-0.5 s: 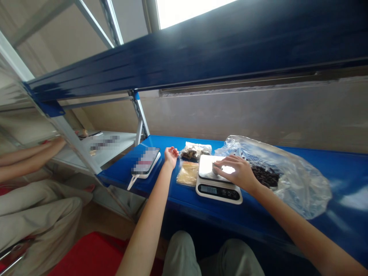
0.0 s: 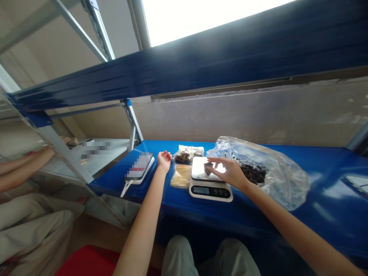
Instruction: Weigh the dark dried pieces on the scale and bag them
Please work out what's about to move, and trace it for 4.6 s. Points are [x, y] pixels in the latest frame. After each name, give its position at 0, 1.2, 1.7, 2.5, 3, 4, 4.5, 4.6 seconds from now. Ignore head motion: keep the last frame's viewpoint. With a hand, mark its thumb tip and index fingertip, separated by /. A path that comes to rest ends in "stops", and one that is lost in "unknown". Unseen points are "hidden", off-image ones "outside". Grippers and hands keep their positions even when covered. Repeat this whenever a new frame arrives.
right hand: [210, 167]/[207, 160] [217, 169]/[212, 155] [218, 165]/[214, 156] [221, 159]/[219, 152] [236, 159]/[233, 153] [210, 167]/[207, 165] [212, 162]/[210, 161] [217, 157]/[215, 156]

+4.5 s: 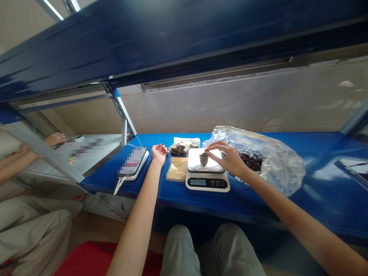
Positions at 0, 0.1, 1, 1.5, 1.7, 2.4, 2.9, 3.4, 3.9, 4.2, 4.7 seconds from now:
right hand: [208, 153]/[206, 152] [213, 148]/[210, 147] [231, 148]/[228, 146] [231, 149]/[228, 146] [231, 147]/[228, 144] [209, 156]/[203, 154] [208, 155]/[205, 153] [207, 157]/[204, 154] [207, 156]/[205, 153] [215, 143]/[213, 139] [222, 138]/[222, 137]

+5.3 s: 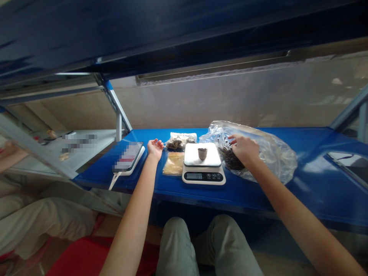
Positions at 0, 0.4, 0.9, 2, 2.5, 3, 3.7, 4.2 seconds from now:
right hand: [235, 144]/[228, 139] [212, 143]/[208, 140] [204, 151]/[199, 150] [203, 150]/[199, 150] [201, 152]/[201, 150] [202, 150]/[202, 150] stops

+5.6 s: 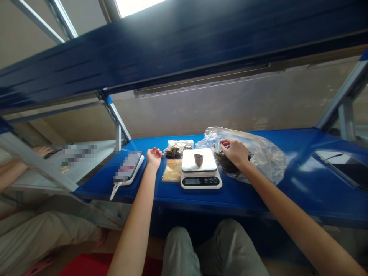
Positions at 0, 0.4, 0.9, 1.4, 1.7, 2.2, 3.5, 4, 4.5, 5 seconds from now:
small clear zip bag: hidden hidden hidden hidden hidden hidden [204, 194] [206, 194] [198, 198] [212, 205]
left hand: [154, 148]/[154, 149] [154, 149]/[155, 149] [172, 159]/[174, 158] [177, 168]/[177, 168] [173, 164]/[175, 166] [168, 161]/[170, 164] [187, 194]/[194, 199] [204, 213]/[200, 216] [210, 227]/[205, 229] [225, 237]/[220, 238]
right hand: [222, 145]/[221, 144] [221, 145]/[220, 144] [219, 141]/[219, 144] [218, 142]/[218, 146] [221, 140]/[220, 142] [218, 148]/[214, 145] [208, 201]/[210, 195] [212, 204]/[211, 192] [209, 228]/[198, 207] [220, 234]/[218, 223]

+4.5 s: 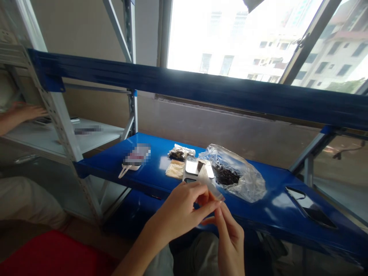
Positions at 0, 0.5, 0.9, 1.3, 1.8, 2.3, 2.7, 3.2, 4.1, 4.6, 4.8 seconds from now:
small clear zip bag: [209, 186] [217, 195] [221, 206] [220, 205] [219, 208] [213, 207] [211, 201] [209, 206] [207, 210] [194, 208] [189, 208]
left hand: [220, 202]/[212, 208] [229, 210]/[220, 217] [225, 212]/[216, 226] [227, 221]/[215, 228] [219, 210]/[216, 225] [212, 221]/[208, 235] [213, 219]/[214, 231] [209, 223]/[209, 234] [212, 233]/[207, 246] [216, 242]/[213, 249] [220, 245]/[216, 250]
right hand: [214, 208]/[205, 195] [219, 217]/[217, 210] [219, 223]/[215, 213] [216, 228]/[217, 221] [219, 222]/[219, 218] [214, 224]/[216, 220] [214, 222]/[215, 214] [211, 222]/[221, 233] [216, 230]/[221, 239] [214, 232]/[209, 233] [213, 236]/[204, 239]

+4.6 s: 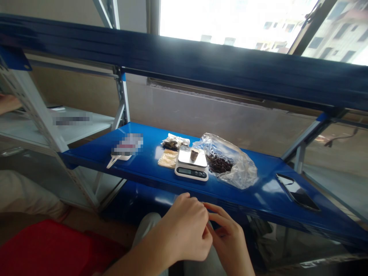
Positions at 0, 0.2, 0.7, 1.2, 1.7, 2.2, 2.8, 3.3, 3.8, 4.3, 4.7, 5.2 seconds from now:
small grey cup: [194, 155] [194, 155] [194, 155] [194, 155] [194, 155] [194, 155] hidden hidden [193, 153] [212, 137] [212, 137] [204, 141]
small clear zip bag: [184, 197] [180, 196] [186, 193] [192, 189] [208, 197] [175, 150] [251, 187] [217, 168] [176, 141] [188, 137] [194, 139] [189, 144]
left hand: [204, 228]/[201, 235] [208, 231]/[204, 235] [229, 258]/[229, 217] [214, 217]/[231, 212] [212, 191]/[221, 190] [185, 146]/[182, 137] [270, 204]/[270, 200] [230, 177]/[229, 174] [186, 142]/[181, 133] [198, 139]/[195, 131] [202, 142]/[200, 134] [197, 149]/[194, 139]
right hand: [203, 219]/[198, 219] [202, 222]/[193, 225] [202, 219]/[202, 220] [209, 216]/[207, 221] [227, 197]/[216, 194] [190, 158]/[192, 142] [188, 161]/[186, 137] [196, 149]/[191, 146] [190, 155]/[191, 143] [206, 138]/[209, 131] [207, 138]/[208, 132] [202, 143]/[200, 138]

